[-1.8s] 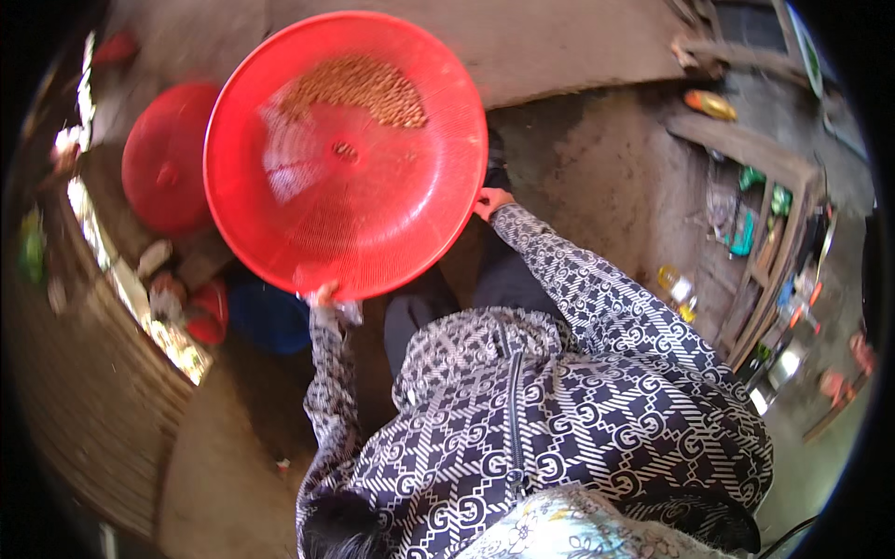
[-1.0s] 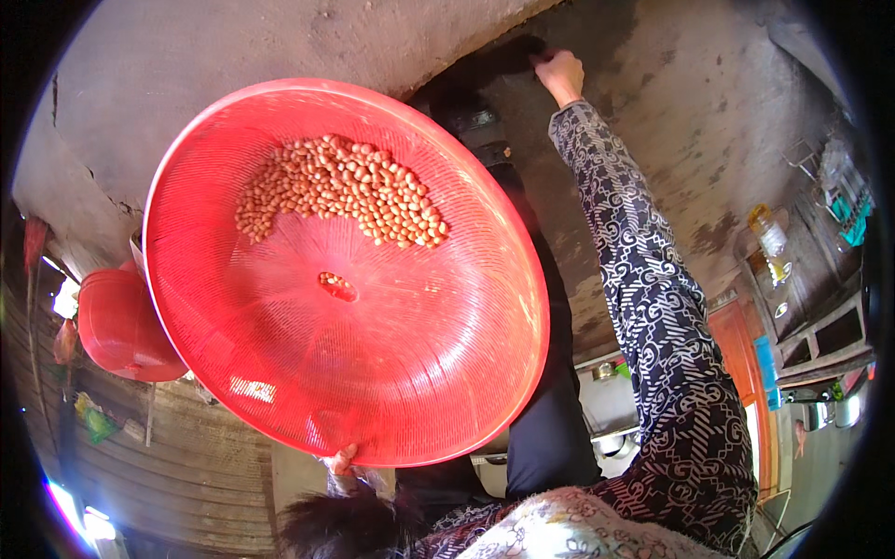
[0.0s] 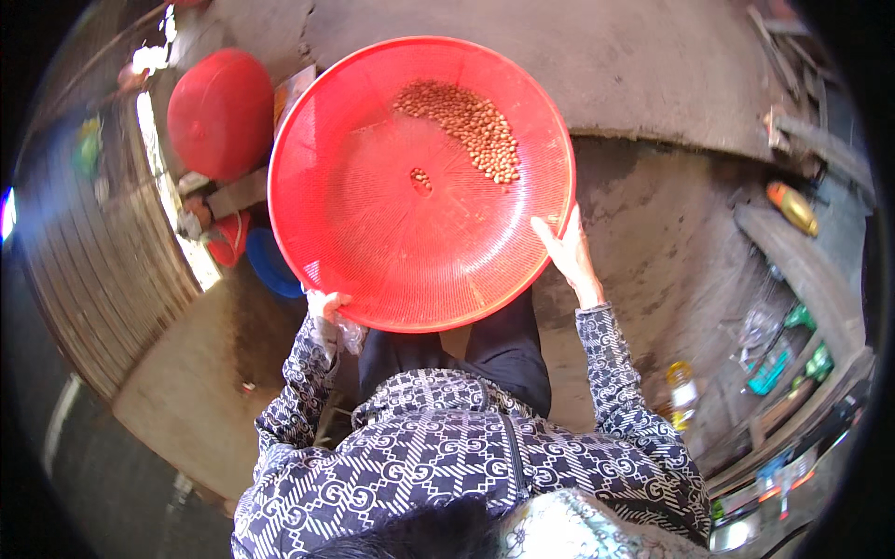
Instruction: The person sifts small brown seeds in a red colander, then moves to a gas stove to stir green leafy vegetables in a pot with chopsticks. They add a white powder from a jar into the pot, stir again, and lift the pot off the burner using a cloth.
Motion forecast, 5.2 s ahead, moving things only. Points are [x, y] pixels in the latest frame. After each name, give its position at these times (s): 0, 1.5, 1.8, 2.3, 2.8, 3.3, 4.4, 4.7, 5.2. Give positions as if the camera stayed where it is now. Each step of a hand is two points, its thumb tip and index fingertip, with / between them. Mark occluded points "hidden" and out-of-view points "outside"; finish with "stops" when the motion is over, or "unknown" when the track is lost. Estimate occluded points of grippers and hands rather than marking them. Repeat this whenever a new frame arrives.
large red plastic colander: [421, 183] [465, 241] [521, 237] [541, 237] [535, 239] [459, 215] [427, 208] [409, 192] [440, 201]
small clear plastic bag: [345, 328] [389, 272] [448, 268] [471, 269] [468, 278] [388, 290] [343, 275] [320, 312] [359, 267]
pile of small brown seeds: [464, 123] [499, 232] [555, 224] [574, 223] [566, 214] [502, 195] [463, 191] [466, 155] [473, 178]
left hand: [347, 297]/[342, 274] [401, 285]/[403, 276] [463, 278]/[467, 275] [486, 275]/[489, 273] [482, 282]/[483, 281] [395, 275]/[393, 268] [346, 260]/[343, 258] [323, 284]/[317, 261] [364, 252]/[365, 249]
right hand: [540, 221]/[565, 195] [467, 253]/[464, 235] [519, 245]/[522, 239] [534, 242]/[537, 234] [552, 239]/[555, 232] [552, 240]/[569, 218] [534, 216]/[545, 194] [544, 235]/[562, 211] [545, 219]/[559, 199]

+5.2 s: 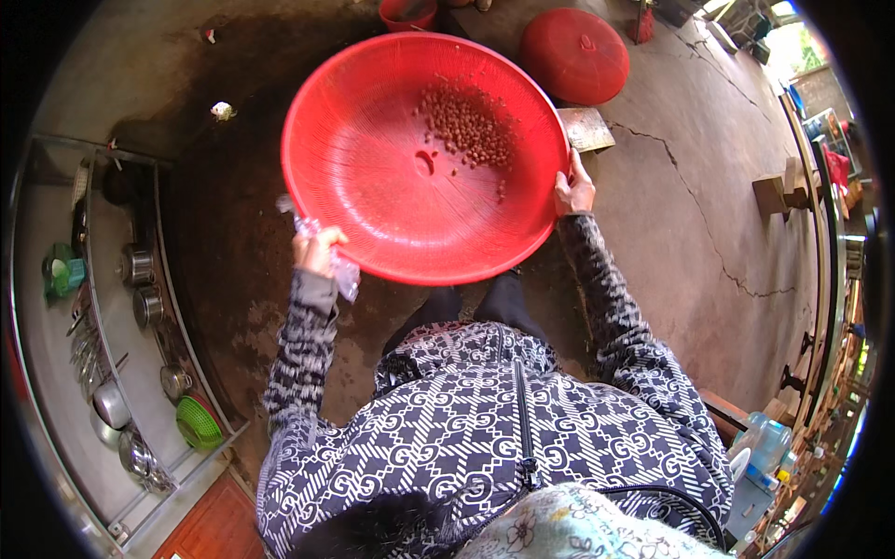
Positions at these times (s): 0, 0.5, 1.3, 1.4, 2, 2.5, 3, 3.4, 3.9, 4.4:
large red plastic colander: [425, 159] [435, 149] [421, 161] [403, 153] [412, 154] [433, 172] [515, 166] [500, 180] [479, 186] [488, 188]
small clear plastic bag: [330, 257] [342, 248] [328, 262] [305, 321] [325, 303] [357, 270] [424, 281] [421, 276] [403, 284] [425, 266]
pile of small brown seeds: [466, 126] [482, 93] [468, 130] [474, 105] [471, 107] [474, 135] [543, 121] [539, 179] [540, 190] [502, 158]
left hand: [334, 237]/[335, 233] [343, 221]/[343, 217] [329, 243]/[329, 231] [305, 283]/[302, 258] [323, 269]/[320, 254] [357, 244]/[357, 244] [418, 246]/[421, 231] [419, 247]/[418, 231] [399, 256]/[398, 243] [427, 242]/[428, 239]
right hand: [559, 171]/[575, 146] [570, 166]/[582, 142] [555, 184]/[569, 161] [565, 202]/[583, 175] [557, 193]/[572, 168] [550, 182]/[562, 161] [551, 157]/[554, 128] [547, 167]/[544, 143] [563, 202]/[573, 178] [573, 240]/[590, 211]

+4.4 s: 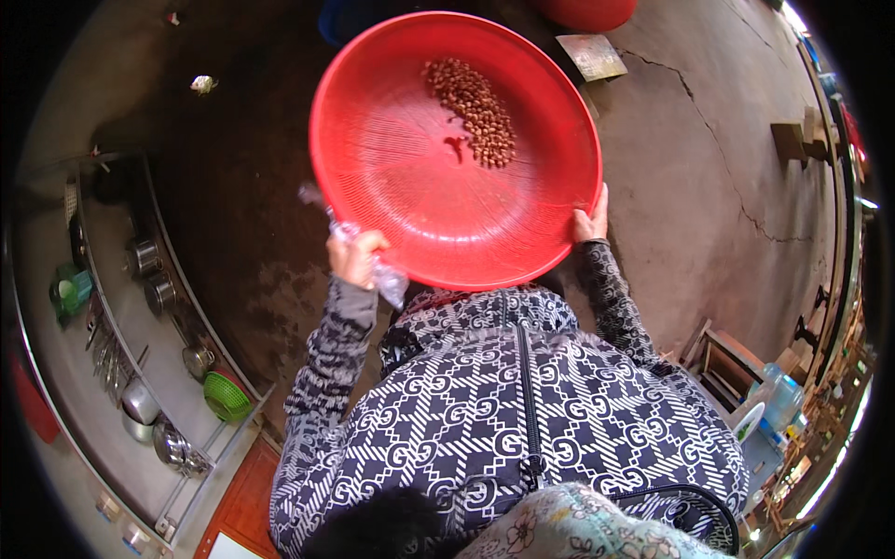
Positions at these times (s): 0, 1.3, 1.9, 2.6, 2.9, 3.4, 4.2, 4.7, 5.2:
large red plastic colander: [456, 151] [370, 98] [410, 135] [334, 214] [387, 201] [461, 153] [248, 104] [372, 19] [322, 51]
small clear plastic bag: [375, 268] [289, 253] [323, 277] [273, 341] [317, 341] [363, 297] [202, 243] [176, 136] [182, 54]
pile of small brown seeds: [473, 109] [437, 6] [466, 89] [379, 164] [433, 149] [515, 110] [294, 48] outside [394, 49]
left hand: [375, 236]/[376, 232] [286, 226]/[283, 224] [317, 249]/[313, 233] [267, 312]/[263, 301] [312, 318]/[302, 304] [365, 272]/[349, 239] [198, 223]/[187, 201] [207, 140]/[200, 131] [199, 90]/[198, 74]
right hand: [574, 210]/[595, 173] [544, 131]/[568, 89] [566, 171]/[591, 131] [453, 228]/[464, 181] [512, 201]/[515, 168] [580, 215]/[590, 183] [425, 179]/[435, 163] [522, 203]/[520, 191] [522, 245]/[524, 231]

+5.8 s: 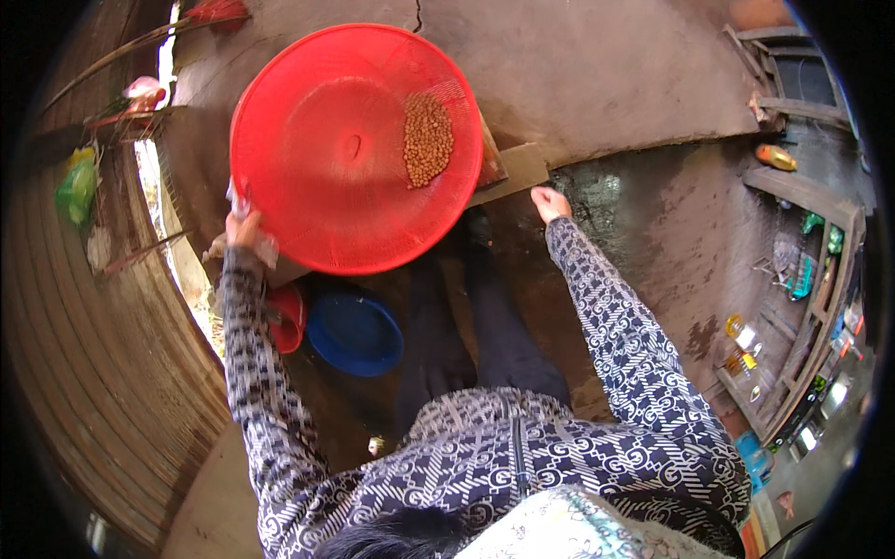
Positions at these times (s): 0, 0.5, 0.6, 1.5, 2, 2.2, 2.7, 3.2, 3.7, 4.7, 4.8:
large red plastic colander: [355, 148] [357, 128] [367, 118] [403, 137] [379, 120] [382, 112] [386, 153] [393, 154] stops
small clear plastic bag: [252, 235] [258, 224] [272, 206] [303, 198] [266, 197] [285, 187] [291, 229] [290, 223] [240, 275] [705, 415] [722, 410]
low wooden stool: [488, 154] [490, 101] [505, 100] [548, 142] [527, 99] stops
pile of small brown seeds: [427, 138] [430, 120] [437, 106] [472, 130] [448, 111] [449, 102] [455, 150] [460, 151] stops
left hand: [257, 213]/[256, 208] [256, 193]/[251, 186] [268, 177]/[266, 173] [325, 186]/[314, 174] [293, 193]/[277, 179] [311, 184]/[300, 172] [303, 221]/[294, 216] [312, 223]/[294, 215] [245, 279]/[250, 282] [701, 423]/[705, 410] [723, 418]/[726, 402]
right hand: [531, 191]/[534, 190] [494, 120]/[501, 129] [516, 102]/[521, 116] [560, 123]/[575, 112] [555, 128]/[572, 110] [553, 132]/[570, 113] [545, 183]/[560, 165] [527, 194]/[541, 178] [441, 274]/[459, 245] [700, 425]/[695, 421] [717, 418]/[713, 416]

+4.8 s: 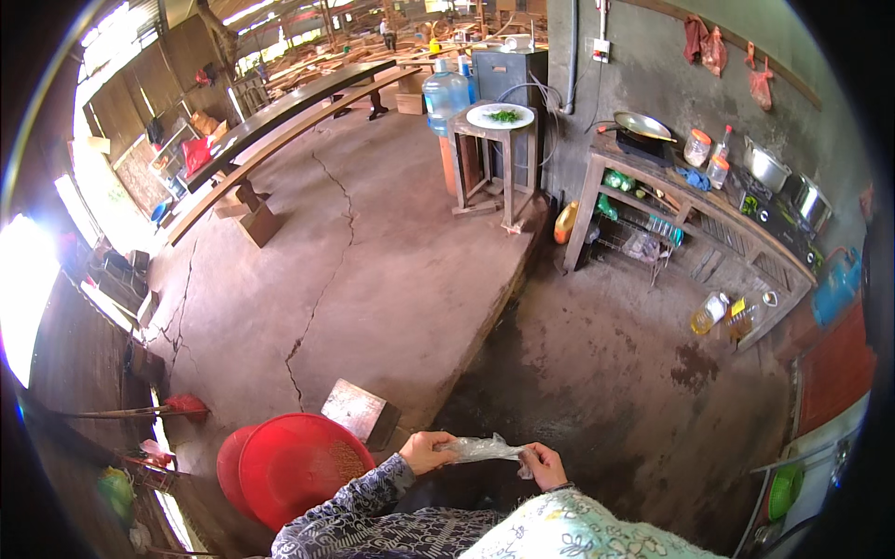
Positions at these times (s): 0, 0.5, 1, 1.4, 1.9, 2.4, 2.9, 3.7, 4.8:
small clear plastic bag: [485, 450] [483, 318] [562, 236] [596, 195] [625, 178] [625, 166] [634, 168] [638, 177] [644, 177]
left hand: [458, 456]/[459, 445] [490, 321]/[486, 320] [550, 229]/[558, 226] [587, 179]/[583, 184] [604, 156]/[607, 159] [617, 167]/[616, 169] [629, 165]/[630, 166] [639, 169]/[634, 167] [646, 177]/[642, 173]
right hand: [523, 453]/[519, 456] [472, 336]/[475, 333] [574, 231]/[573, 232] [620, 211]/[619, 215] [642, 199]/[638, 196] [630, 157]/[628, 155] [633, 162]/[630, 163] [637, 175]/[634, 176] [643, 182]/[641, 176]

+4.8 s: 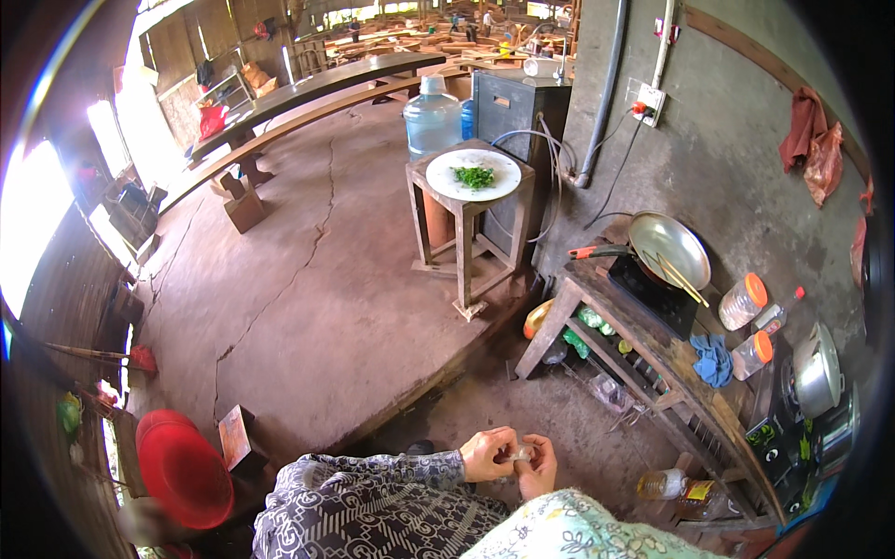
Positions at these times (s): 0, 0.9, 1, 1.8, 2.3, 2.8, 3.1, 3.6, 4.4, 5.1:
small clear plastic bag: [519, 453] [507, 465] [508, 465] [515, 468] [508, 457] [512, 459] [520, 461] [528, 442] [619, 410] hidden
left hand: [512, 463]/[512, 451] [505, 459]/[499, 455] [504, 459]/[500, 455] [510, 450]/[513, 457] [493, 441]/[495, 444] [501, 441]/[504, 446] [511, 459]/[513, 461] [525, 441]/[521, 437] [525, 415]/[526, 418] [496, 304]/[497, 312]
right hand: [516, 456]/[524, 440] [505, 476]/[519, 461] [506, 475]/[520, 460] [527, 465]/[527, 460] [528, 467]/[528, 470] [524, 467]/[526, 467] [524, 467]/[527, 465] [533, 438]/[530, 435] [620, 412]/[623, 411] unknown

